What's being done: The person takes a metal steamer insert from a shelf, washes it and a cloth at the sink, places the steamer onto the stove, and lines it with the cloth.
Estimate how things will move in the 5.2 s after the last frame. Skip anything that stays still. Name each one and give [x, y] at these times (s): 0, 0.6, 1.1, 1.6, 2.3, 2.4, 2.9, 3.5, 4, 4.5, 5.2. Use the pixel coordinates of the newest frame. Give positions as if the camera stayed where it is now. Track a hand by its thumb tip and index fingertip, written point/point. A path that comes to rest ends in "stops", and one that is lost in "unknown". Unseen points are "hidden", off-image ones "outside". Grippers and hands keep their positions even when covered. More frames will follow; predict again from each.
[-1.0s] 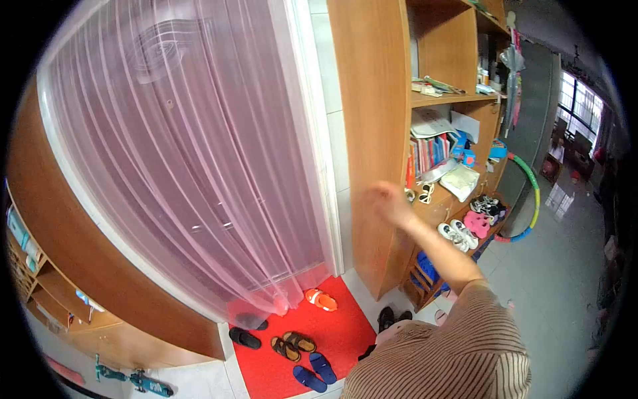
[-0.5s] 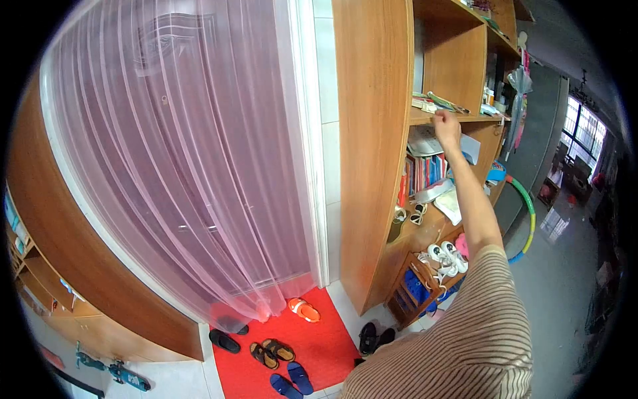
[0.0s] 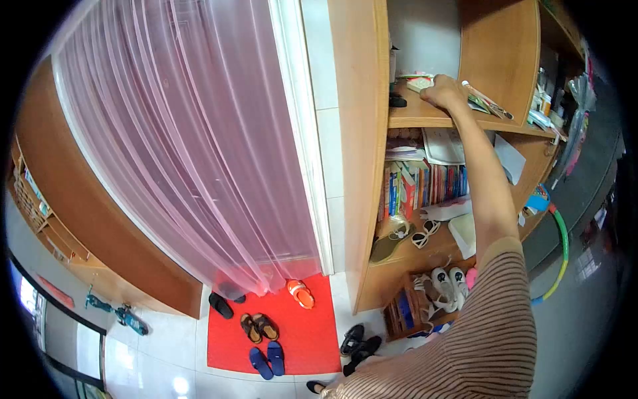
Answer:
small white printed box: [382, 193] [313, 319] [312, 311] hidden hidden hidden hidden hidden hidden hidden hidden

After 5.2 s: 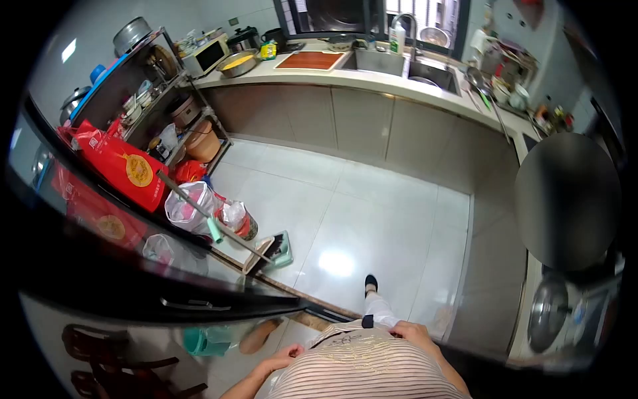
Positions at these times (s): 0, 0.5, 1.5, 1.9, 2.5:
left hand: [303, 360]/[303, 355] [309, 287]/[303, 286] [250, 159]/[251, 162] [244, 91]/[246, 90] [208, 100]/[208, 104]
right hand: [394, 339]/[389, 333] [361, 205]/[361, 206] [295, 114]/[298, 116] [266, 84]/[268, 86] [238, 85]/[240, 85]

